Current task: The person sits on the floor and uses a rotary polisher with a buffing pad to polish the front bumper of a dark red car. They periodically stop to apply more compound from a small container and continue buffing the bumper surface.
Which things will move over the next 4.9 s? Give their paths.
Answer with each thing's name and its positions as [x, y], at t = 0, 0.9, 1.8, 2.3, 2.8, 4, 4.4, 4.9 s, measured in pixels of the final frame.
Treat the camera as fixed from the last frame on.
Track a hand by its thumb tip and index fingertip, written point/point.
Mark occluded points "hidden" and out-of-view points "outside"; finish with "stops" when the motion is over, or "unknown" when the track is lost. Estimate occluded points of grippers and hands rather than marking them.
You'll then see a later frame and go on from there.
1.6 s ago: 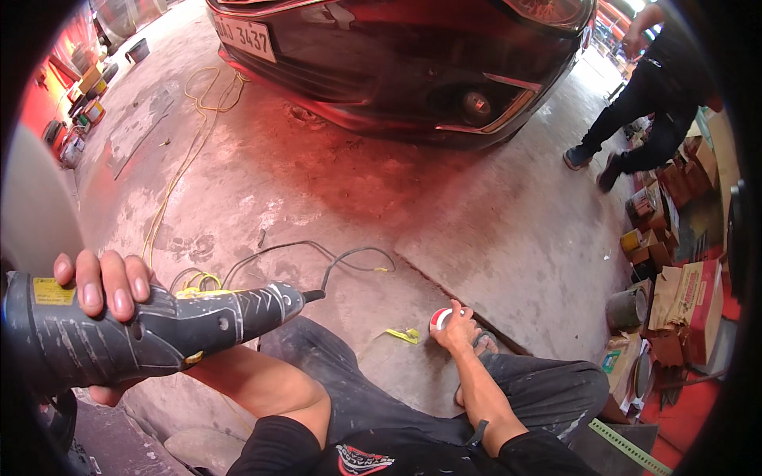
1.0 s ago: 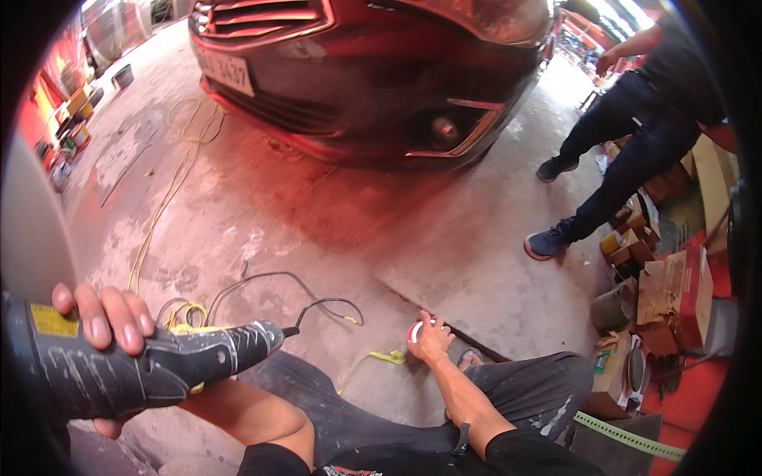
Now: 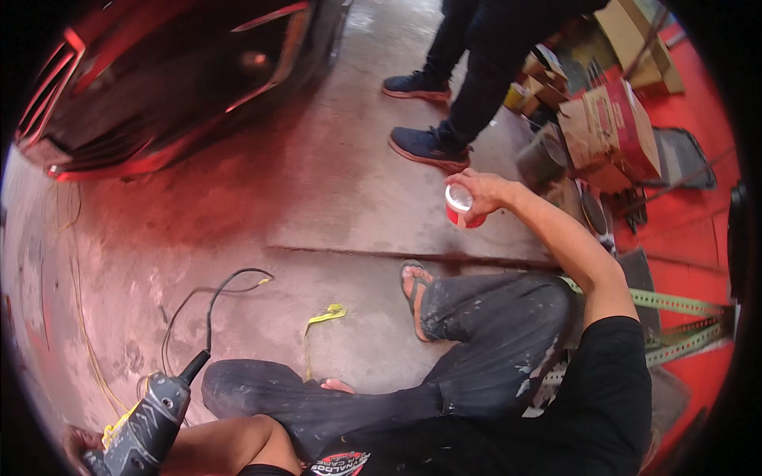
rotary polisher with buffing pad: [107, 471] [164, 388] hidden hidden outside outside outside outside
small red and white compound tub: [463, 205] [501, 228] stops
right hand: [466, 224]/[447, 182] [496, 238]/[510, 214] [493, 241]/[497, 232] [494, 208]/[496, 198] outside [333, 28]/[328, 22] [462, 173]/[453, 158] [497, 245]/[500, 241]

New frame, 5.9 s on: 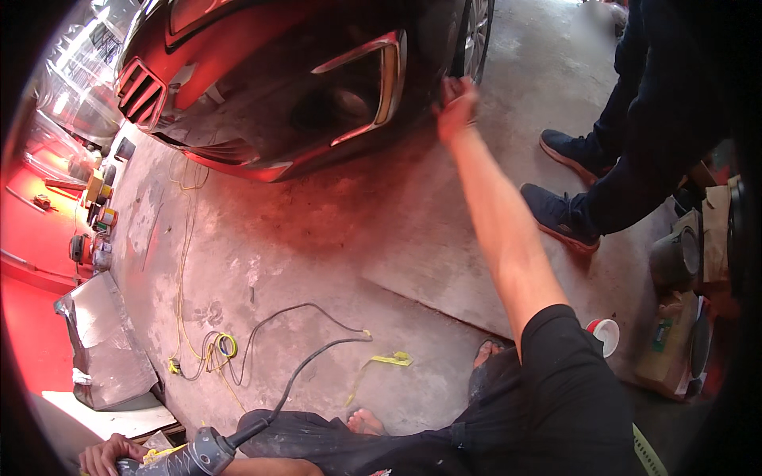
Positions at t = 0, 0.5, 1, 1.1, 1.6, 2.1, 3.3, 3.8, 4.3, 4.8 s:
rotary polisher with buffing pad: [161, 468] [154, 465] outside outside [103, 439] [163, 304] [332, 275] [409, 226] [442, 176] [471, 116]
right hand: [463, 80]/[458, 78] [467, 71]/[455, 65] [416, 127]/[425, 116] [392, 141]/[405, 129] [331, 177]/[336, 171] [134, 180]/[152, 168] [311, 346]/[311, 329] [368, 282]/[365, 286] [414, 221]/[410, 229] [417, 172]/[414, 174]

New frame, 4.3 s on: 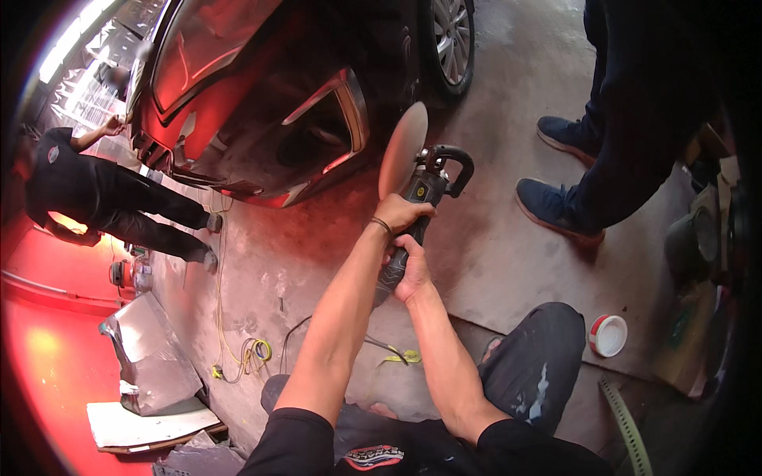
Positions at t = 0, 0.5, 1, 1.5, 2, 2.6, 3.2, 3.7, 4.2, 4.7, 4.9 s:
rotary polisher with buffing pad: [423, 190] [435, 133] [446, 122] [451, 156] [447, 112] [446, 129] [451, 147] [447, 177] [475, 106] [445, 183] [447, 168]
left hand: [432, 211]/[415, 218] [440, 158]/[429, 172] [457, 147]/[449, 156] [475, 175]/[459, 186] [467, 142]/[431, 134] outside/[453, 466] outside/[389, 455] [465, 198]/[437, 198] [500, 132]/[481, 142] [460, 201]/[449, 208] [461, 185]/[451, 194]
right hand: [396, 237]/[394, 244] [387, 196]/[386, 198] [412, 194]/[415, 198] [432, 209]/[435, 214] [440, 182]/[428, 184] [423, 207]/[422, 202] [426, 220]/[424, 217] [434, 234]/[425, 242] [481, 169]/[475, 180] [430, 243]/[426, 252] [432, 229]/[427, 238]

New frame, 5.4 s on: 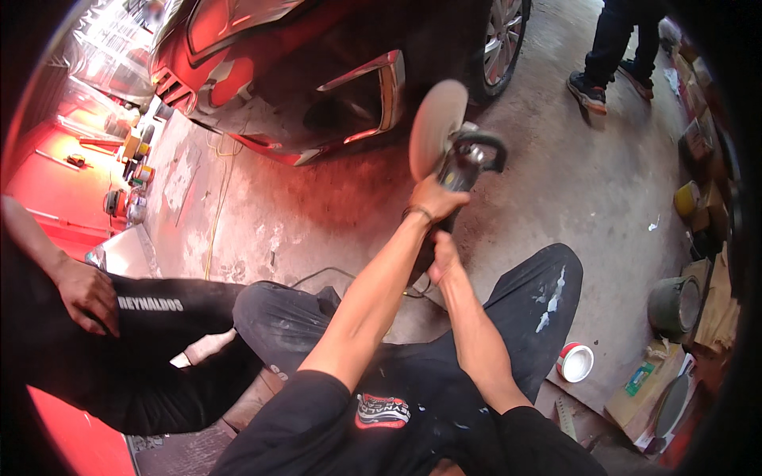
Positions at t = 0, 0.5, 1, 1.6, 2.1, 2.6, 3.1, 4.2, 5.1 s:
rotary polisher with buffing pad: [457, 176] [458, 171] [428, 199] [437, 186] [449, 182] [416, 201] [363, 219] [416, 212] [507, 84]
left hand: [466, 199]/[441, 186] [467, 197]/[444, 185] [434, 225]/[413, 208] [438, 216]/[418, 197] [453, 209]/[433, 187] [415, 228]/[397, 206] [362, 241]/[349, 224] [415, 235]/[412, 217] [524, 117]/[508, 107]
right hand: [428, 225]/[415, 223] [435, 216]/[417, 214] [398, 241]/[381, 241] [419, 241]/[388, 228] [424, 229]/[405, 224] [383, 239]/[365, 236] [328, 250]/[318, 249] [374, 253]/[370, 253] [474, 170]/[471, 173]

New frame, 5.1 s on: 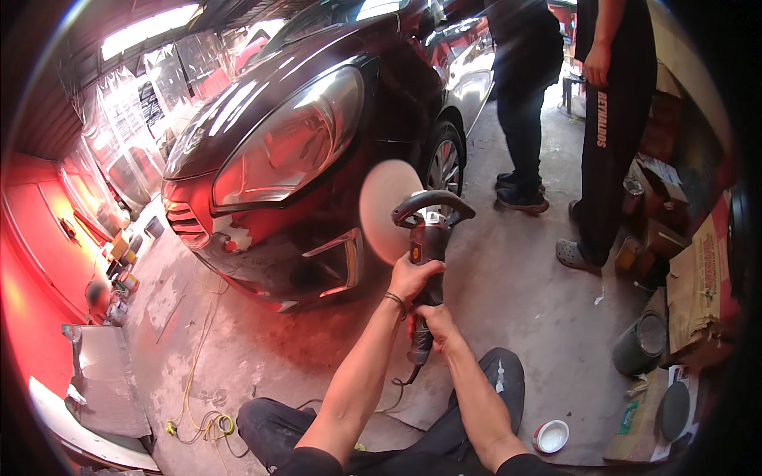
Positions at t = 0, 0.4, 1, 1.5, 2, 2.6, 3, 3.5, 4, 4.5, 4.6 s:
rotary polisher with buffing pad: [429, 244] [432, 287] [430, 223] [434, 260] [438, 216] [423, 299] [420, 293] [423, 299] [425, 285] [419, 294] [419, 288]
left hand: [442, 265]/[433, 260] [447, 305]/[437, 298] [444, 241]/[441, 234] [446, 276]/[437, 270] [452, 230]/[446, 228] [437, 319]/[420, 321] [432, 313]/[414, 311] [434, 316]/[422, 322] [437, 307]/[424, 305] [429, 308]/[424, 301] [430, 302]/[425, 294]
right hand: [411, 311]/[410, 314] [426, 344]/[425, 347] [420, 286]/[421, 291] [420, 320]/[417, 324] [424, 280]/[421, 283] [409, 352]/[402, 357] [405, 346]/[399, 354] [407, 345]/[405, 349] [409, 341]/[404, 344] [398, 350]/[397, 352] [400, 343]/[399, 345]

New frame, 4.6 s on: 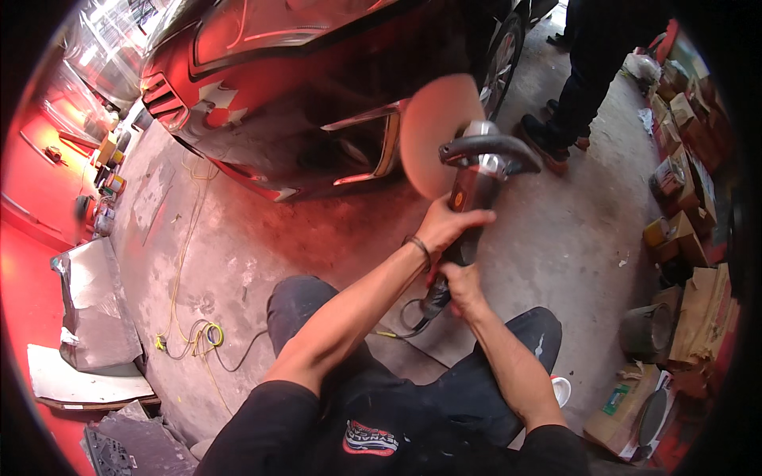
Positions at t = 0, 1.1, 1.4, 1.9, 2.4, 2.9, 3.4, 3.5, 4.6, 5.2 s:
rotary polisher with buffing pad: [474, 193] [348, 214] [433, 204] [509, 142] [505, 144] [576, 53] [465, 137] [426, 156] [497, 150] [480, 155]
left hand: [490, 216]/[478, 201] [386, 224]/[390, 213] [475, 227]/[456, 207] [528, 180]/[490, 147] [557, 184]/[512, 154] [619, 89]/[582, 76] [529, 171]/[495, 147] [498, 178]/[471, 157] [492, 188]/[470, 169] [485, 185]/[464, 174]
right hand: [437, 259]/[434, 260] [409, 257]/[417, 239] [453, 260]/[461, 244] [483, 216]/[483, 217] [527, 231]/[533, 222] [612, 159]/[612, 157] [523, 224]/[528, 206] [500, 228]/[506, 207] [443, 217]/[440, 211] [441, 219]/[433, 224]

